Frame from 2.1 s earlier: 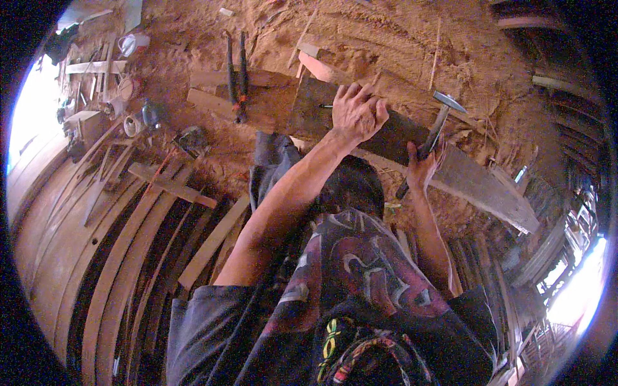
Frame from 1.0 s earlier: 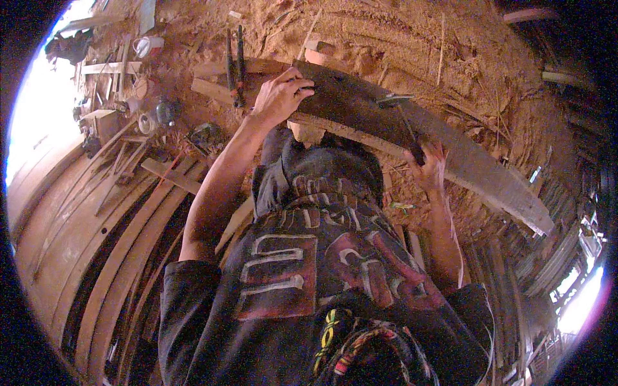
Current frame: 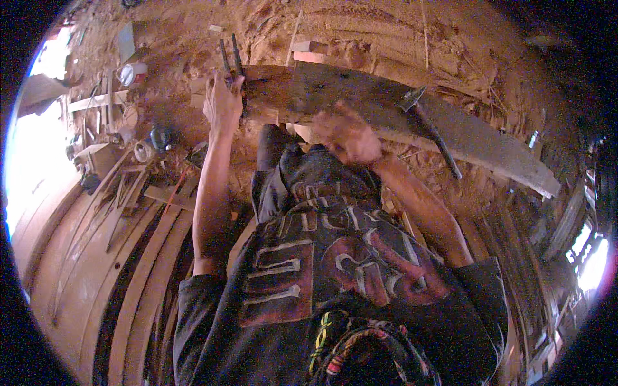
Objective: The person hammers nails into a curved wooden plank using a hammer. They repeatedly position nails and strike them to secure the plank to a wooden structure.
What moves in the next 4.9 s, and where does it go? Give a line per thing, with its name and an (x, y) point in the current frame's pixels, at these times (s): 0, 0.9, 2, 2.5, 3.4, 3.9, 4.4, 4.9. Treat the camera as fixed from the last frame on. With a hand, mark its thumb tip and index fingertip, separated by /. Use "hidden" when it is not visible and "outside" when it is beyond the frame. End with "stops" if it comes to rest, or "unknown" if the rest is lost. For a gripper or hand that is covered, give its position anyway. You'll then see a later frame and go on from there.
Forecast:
black and orange pincers: (234, 73) (278, 78) (392, 76) (350, 124) (348, 96) (352, 80) (357, 77) (353, 84)
left hand: (243, 77)/(225, 76) (304, 99)/(300, 92) (393, 88)/(396, 89) (342, 112)/(358, 118) (343, 98)/(356, 98) (340, 79)/(357, 76) (341, 84)/(356, 82) (345, 90)/(356, 91)
right hand: (328, 130)/(321, 113) (292, 120)/(299, 113) (399, 121)/(405, 102) (375, 146)/(363, 135) (372, 85)/(348, 85) (383, 63)/(354, 66) (374, 58)/(347, 60) (364, 63)/(342, 58)

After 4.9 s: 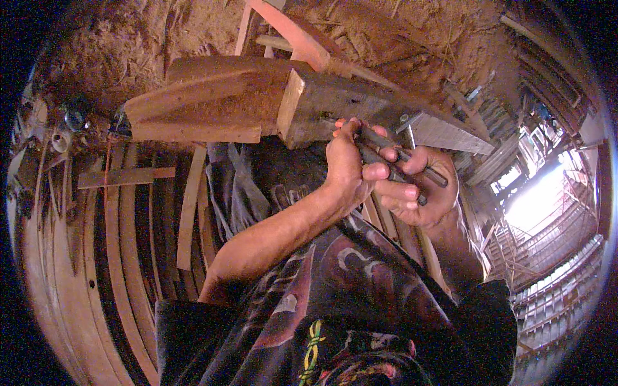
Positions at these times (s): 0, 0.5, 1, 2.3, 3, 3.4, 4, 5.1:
hammer with dark handle: (410, 133) (410, 133) (410, 133) (410, 133) (411, 142) (338, 128) (424, 146) (410, 145)
black and orange pincers: (386, 156) (372, 166) (353, 175) (308, 160) (253, 179) (261, 182) (255, 167) (309, 99)
left hand: (356, 121)/(369, 127) (349, 127)/(366, 135) (339, 144)/(337, 135) (328, 170)/(324, 159) (260, 175)/(251, 165) (273, 178)/(254, 169) (265, 160)/(250, 152) (326, 112)/(309, 89)
right hand: (414, 158)/(393, 140) (402, 193)/(384, 171) (370, 218)/(368, 199) (334, 211)/(336, 182) (418, 163)/(420, 147) (362, 148)/(357, 125) (427, 167)/(430, 154) (408, 168)/(410, 158)

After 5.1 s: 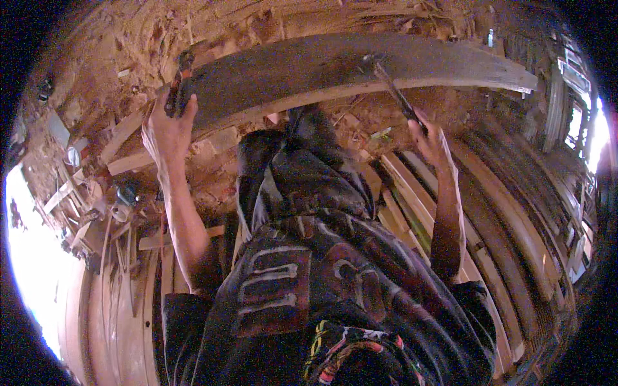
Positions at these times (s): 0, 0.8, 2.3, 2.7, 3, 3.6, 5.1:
hammer with dark handle: (396, 95) (293, 75) (382, 89) (375, 79) (392, 81) (388, 73) (435, 82)
black and orange pincers: (178, 95) (149, 146) (222, 94) stops
long steel nail: hidden hidden outside (511, 287) (493, 289) (319, 156) (339, 46)
left hand: (192, 95)/(172, 89) (161, 133)/(139, 136) (400, 230)/(418, 174) (492, 218)/(500, 179) (476, 228)/(485, 191) (322, 155)/(320, 146) (334, 45)/(333, 35)
right hand: (409, 122)/(412, 113) (329, 95)/(332, 74) (400, 114)/(401, 97) (392, 95)/(386, 77) (407, 100)/(406, 81) (395, 105)/(391, 86) (422, 104)/(418, 100)

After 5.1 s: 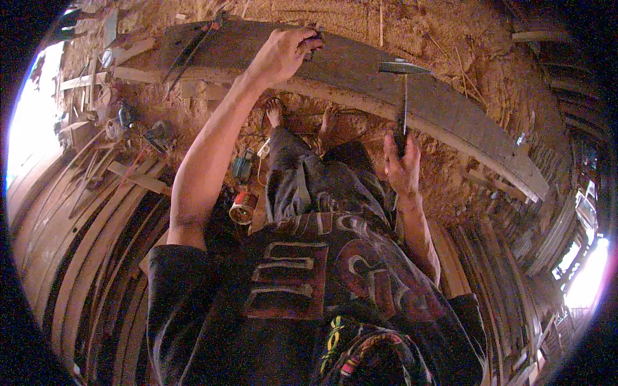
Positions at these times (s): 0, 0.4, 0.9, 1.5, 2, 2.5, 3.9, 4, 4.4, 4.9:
hammer with dark handle: (401, 108) (398, 102) (428, 99) (429, 93) (421, 101) (386, 95) (450, 110) (450, 112) (449, 110) (436, 89)
long steel nail: (314, 46) (321, 41) (336, 44) (333, 48) (334, 51) (330, 50) (304, 51) (275, 32) (250, 30) (282, 41)
left hand: (307, 42)/(313, 35) (320, 42)/(324, 38) (333, 50)/(334, 48) (329, 54)/(336, 51) (330, 57)/(338, 51) (328, 60)/(330, 54) (298, 39)/(298, 40) (286, 33)/(283, 31) (259, 27)/(259, 25) (284, 51)/(288, 43)
right hand: (386, 138)/(387, 135) (386, 139)/(384, 134) (389, 128)/(400, 111) (403, 128)/(406, 115) (381, 125)/(387, 118) (380, 125)/(388, 118) (443, 109)/(449, 108) (443, 109)/(448, 110) (440, 105)/(452, 100) (424, 97)/(424, 93)

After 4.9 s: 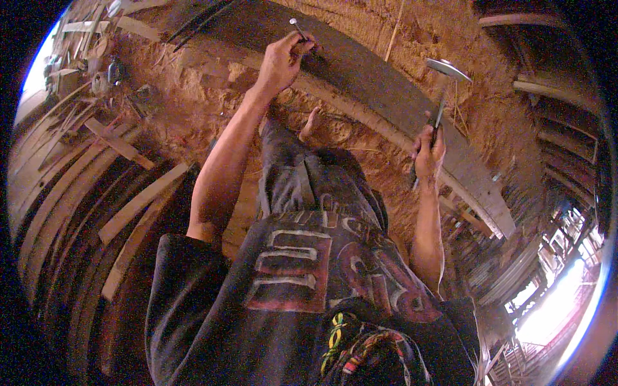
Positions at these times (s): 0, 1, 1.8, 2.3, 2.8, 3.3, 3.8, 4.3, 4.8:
hammer with dark handle: (436, 121) (369, 31) (511, 50) (371, 69) (397, 57) (412, 94) (413, 90) (416, 94) (385, 131)
long steel nail: (303, 36) (318, 42) (319, 47) (326, 48) (321, 48) (306, 51) (315, 50) (297, 48) (277, 46)
left hand: (301, 46)/(309, 40) (311, 54)/(319, 44) (311, 56)/(320, 46) (320, 53)/(326, 45) (322, 56)/(322, 48) (308, 50)/(305, 50) (313, 17)/(305, 22) (321, 63)/(321, 46) (311, 88)/(319, 67)
right hand: (424, 126)/(423, 121) (394, 88)/(402, 70) (423, 79)/(437, 58) (397, 98)/(410, 81) (396, 97)/(410, 88) (385, 98)/(408, 97) (383, 98)/(405, 103) (383, 104)/(411, 102) (362, 134)/(370, 140)

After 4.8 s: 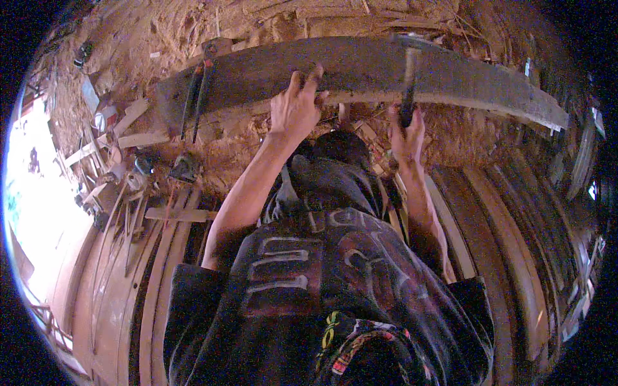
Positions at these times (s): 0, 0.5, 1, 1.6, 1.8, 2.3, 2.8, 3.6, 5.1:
hammer with dark handle: (408, 95) (324, 119) (358, 115) (412, 153) (403, 153) (395, 146) (390, 149) (464, 151) (410, 99)
long steel nail: (267, 84) (248, 98) (239, 78) (321, 54) (324, 51) (318, 38) (326, 47) (344, 47) (344, 55)
left hand: (321, 97)/(315, 75) (250, 99)/(251, 93) (233, 69)/(233, 61) (325, 53)/(327, 51) (322, 52)/(329, 51) (324, 31)/(321, 22) (341, 50)/(333, 52) (346, 57)/(351, 50) (339, 61)/(347, 57)
right hand: (390, 110)/(399, 110) (324, 143)/(335, 132) (342, 132)/(354, 123) (405, 145)/(416, 149) (390, 150)/(403, 152) (379, 148)/(392, 148) (374, 153)/(386, 153) (389, 140)/(402, 129) (397, 125)/(408, 118)

